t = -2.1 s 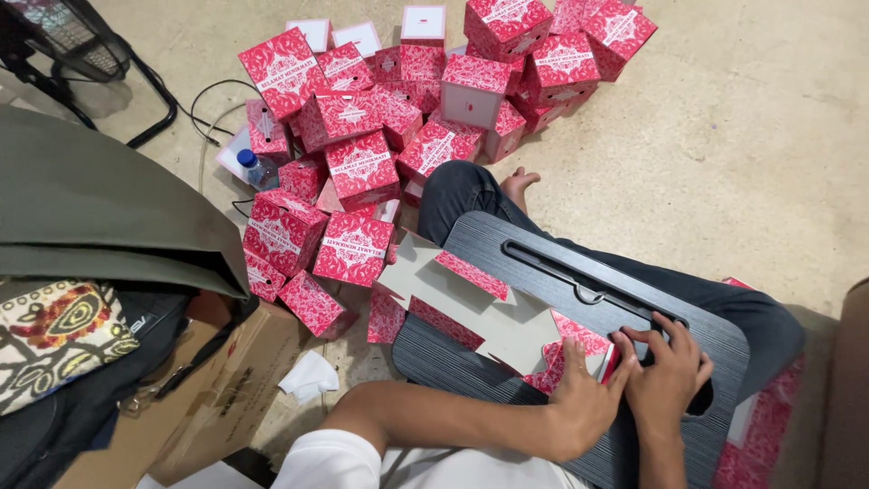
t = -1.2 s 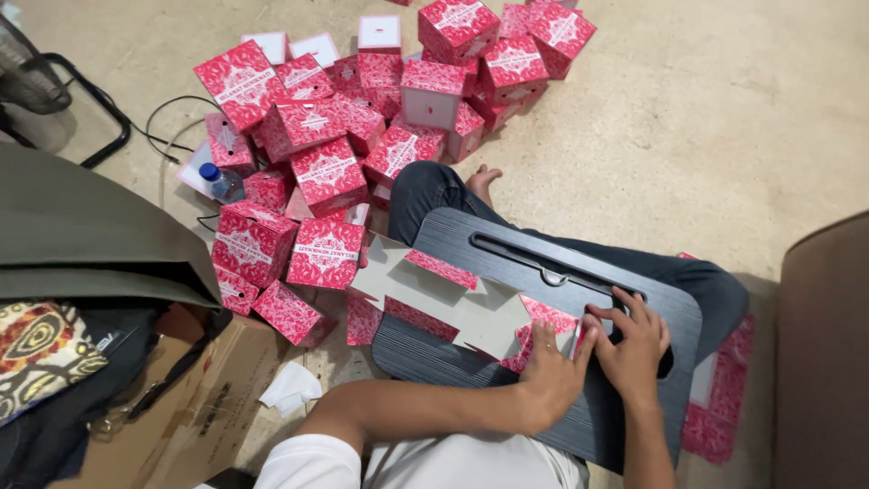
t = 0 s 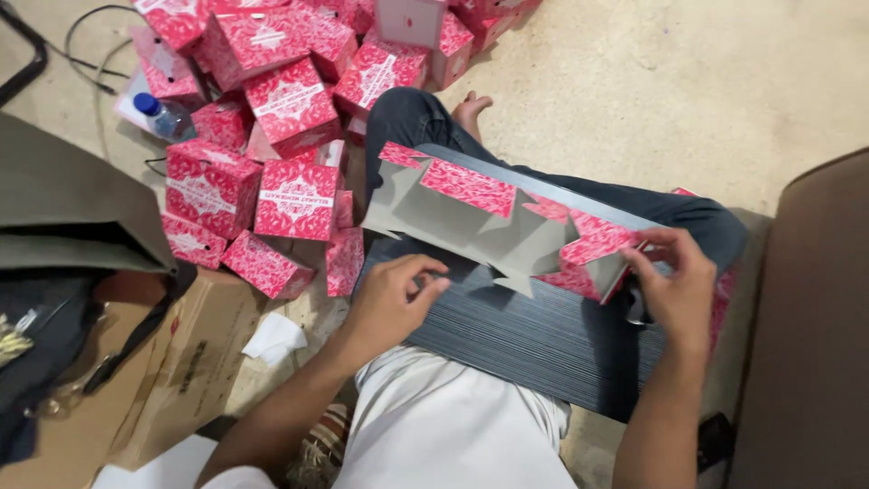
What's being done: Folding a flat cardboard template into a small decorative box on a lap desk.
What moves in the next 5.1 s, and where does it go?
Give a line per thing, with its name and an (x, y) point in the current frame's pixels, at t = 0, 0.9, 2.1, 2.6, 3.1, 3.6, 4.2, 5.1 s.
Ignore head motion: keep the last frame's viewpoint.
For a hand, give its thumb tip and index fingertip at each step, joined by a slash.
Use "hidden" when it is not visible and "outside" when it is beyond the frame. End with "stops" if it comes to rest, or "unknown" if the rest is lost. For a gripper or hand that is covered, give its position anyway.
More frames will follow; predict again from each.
pink patterned cardboard box: (500, 228) (545, 235) (576, 243) (607, 248) (583, 254) (580, 259) (584, 265) (541, 233)
left hand: (448, 284)/(450, 272) (491, 238)/(486, 240) (525, 263)/(514, 263) (511, 301)/(541, 263) (501, 241)/(483, 208) (520, 260)/(507, 233) (525, 289)/(536, 273) (546, 372)/(567, 357)
right hand: (621, 254)/(643, 234) (580, 289)/(581, 284) (566, 274)/(570, 266) (607, 274)/(616, 267) (581, 284)/(592, 277) (556, 288)/(563, 280) (555, 292)/(559, 286) (583, 281)/(608, 244)

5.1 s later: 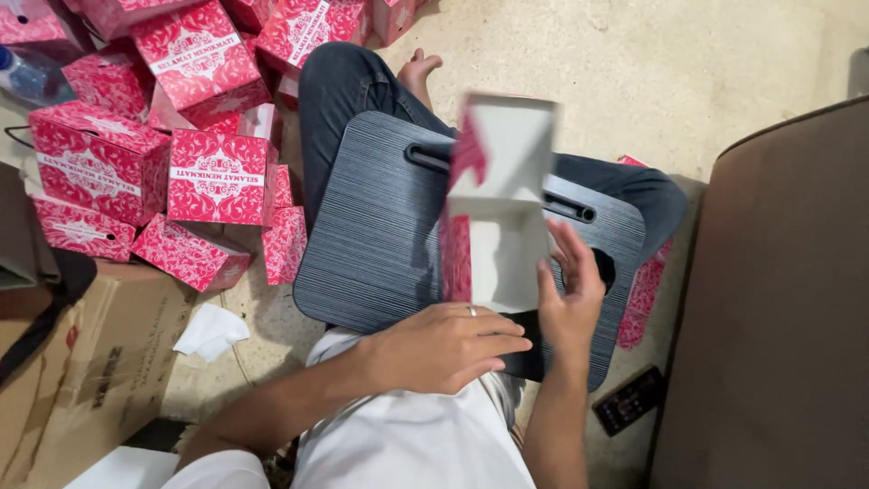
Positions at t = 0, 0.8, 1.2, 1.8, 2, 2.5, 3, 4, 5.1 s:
pink patterned cardboard box: (497, 215) (474, 220) (465, 228) (464, 241) (494, 244) (494, 246) (509, 206) (519, 234) (523, 258)
left hand: (505, 365)/(525, 346) (477, 280)/(484, 277) (499, 285)/(503, 290) (529, 301)/(546, 254) (504, 323)/(530, 253) (503, 297)/(530, 278) (490, 327)/(486, 287) (495, 209)/(473, 142) (484, 248)/(508, 186)
right hand: (540, 262)/(565, 223) (509, 296)/(524, 302) (509, 298)/(524, 286) (548, 312)/(560, 291) (559, 322)/(573, 303) (549, 323)/(557, 309) (488, 300)/(490, 283) (596, 272)/(584, 256) (577, 257)/(604, 224)

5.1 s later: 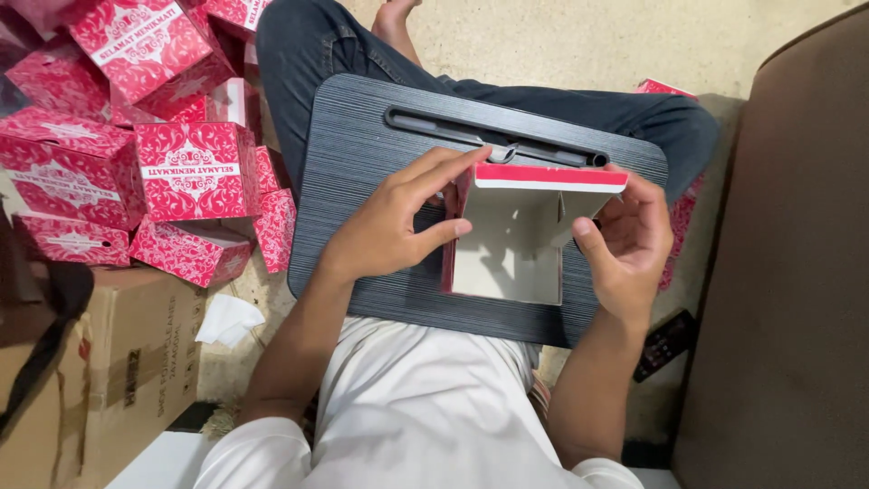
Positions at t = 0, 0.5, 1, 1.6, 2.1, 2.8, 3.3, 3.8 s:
pink patterned cardboard box: (516, 228) (508, 229) (509, 228) (506, 202) (494, 209) (491, 211) (483, 203) (485, 201)
left hand: (469, 222)/(488, 148) (460, 217)/(484, 145) (452, 221)/(484, 162) (454, 248)/(465, 219) (434, 250)/(437, 254) (436, 259)/(437, 262) (445, 256)/(435, 214) (417, 240)/(429, 241)
right hand: (581, 219)/(612, 177) (580, 225)/(606, 180) (572, 233)/(595, 196) (556, 285)/(568, 245) (525, 269)/(530, 272) (521, 272)/(522, 273) (500, 268)/(512, 262) (552, 304)/(548, 208)

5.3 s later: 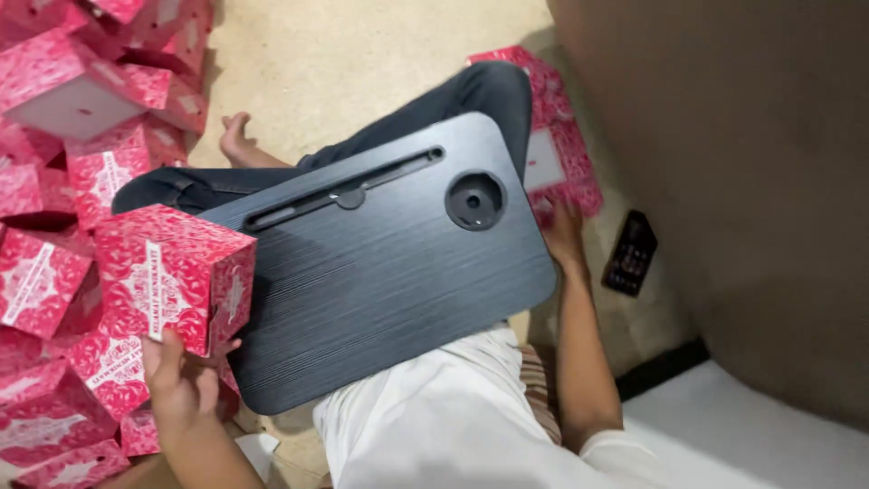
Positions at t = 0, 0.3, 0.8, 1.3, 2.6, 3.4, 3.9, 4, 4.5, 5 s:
pink patterned cardboard box: (176, 278) (167, 269) (161, 291) (169, 289) outside outside outside stops
flat pink cardboard box template: (546, 143) (548, 141) (547, 143) (550, 149) hidden (350, 234) (365, 215) (334, 210) (325, 214) (343, 226)
left hand: (172, 330)/(157, 303) (168, 325)/(160, 314) (156, 342)/(151, 328) (165, 341)/(160, 328) outside (331, 285)/(308, 243) (373, 308)/(375, 263) (379, 320)/(372, 255) (364, 286)/(366, 270) (329, 313)/(339, 303)
right hand: (531, 218)/(541, 194) (523, 216)/(534, 198) (516, 226)/(531, 198) (522, 212)/(523, 202) unknown

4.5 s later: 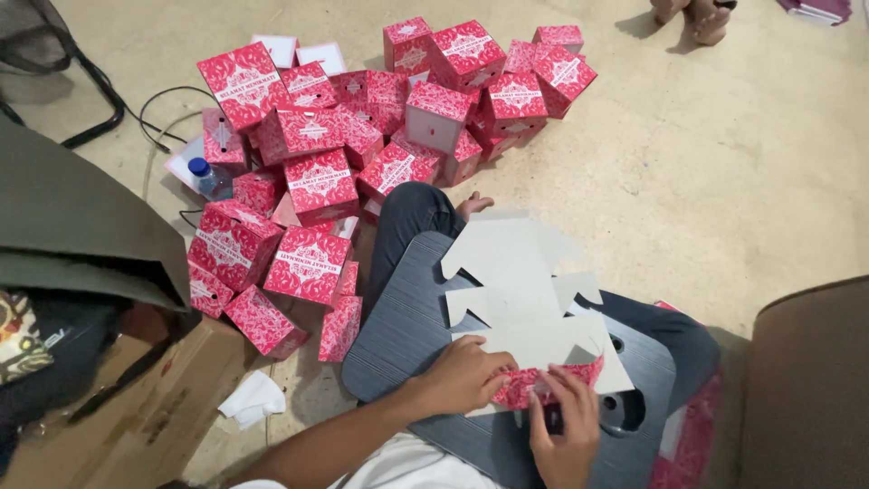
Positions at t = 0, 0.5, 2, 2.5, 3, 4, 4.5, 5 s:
flat pink cardboard box template: (527, 310) (515, 322) (494, 297) (503, 295) (502, 294) (502, 362) (483, 361) (488, 346)
left hand: (507, 378)/(516, 370) (466, 370)/(474, 370) (473, 387)/(484, 342) (482, 388)/(495, 342) (480, 387)/(489, 347) (489, 384)/(495, 363) (456, 361)/(480, 323) (477, 403)/(485, 323)
right hand: (535, 392)/(541, 371) (543, 420)/(556, 400) (545, 382)/(553, 358) (554, 388)/(562, 361) (517, 394)/(529, 363) (501, 404)/(542, 375) (478, 403)/(485, 378) (473, 410)/(481, 379)

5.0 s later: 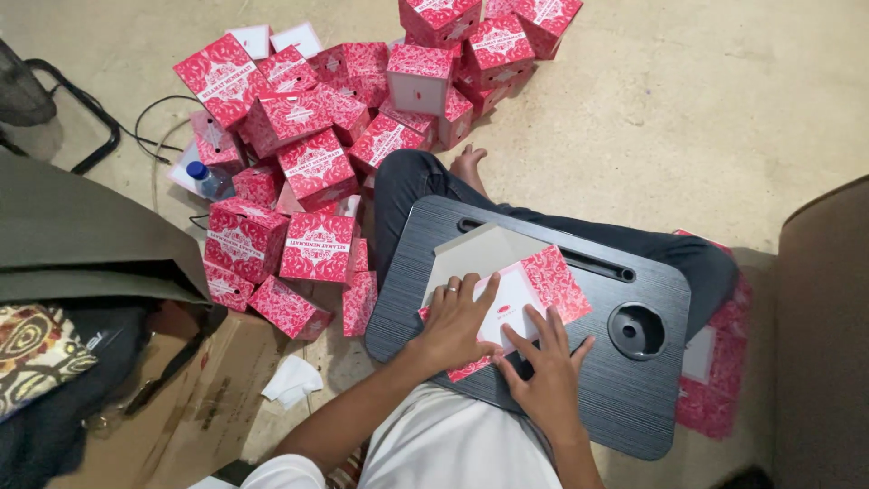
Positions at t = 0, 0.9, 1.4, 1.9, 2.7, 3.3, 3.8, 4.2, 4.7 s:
flat pink cardboard box template: (502, 299) (501, 299) (498, 298) (512, 310) (539, 308) (495, 310) (500, 306) (490, 310) (490, 315)
left hand: (499, 355)/(496, 277) (501, 362)/(496, 277) (495, 361)/(496, 278) (493, 333)/(501, 270) (472, 292)/(478, 302) (455, 285)/(475, 258) (515, 326)/(507, 275) (504, 329)/(509, 276) (501, 329)/(496, 271)
right hand: (495, 360)/(500, 331) (512, 351)/(517, 334) (538, 334)/(543, 325) (583, 330)/(588, 325) (617, 359)/(640, 323) (484, 381)/(493, 328) (545, 379)/(563, 312) (548, 381)/(576, 313) (523, 344)/(542, 285)

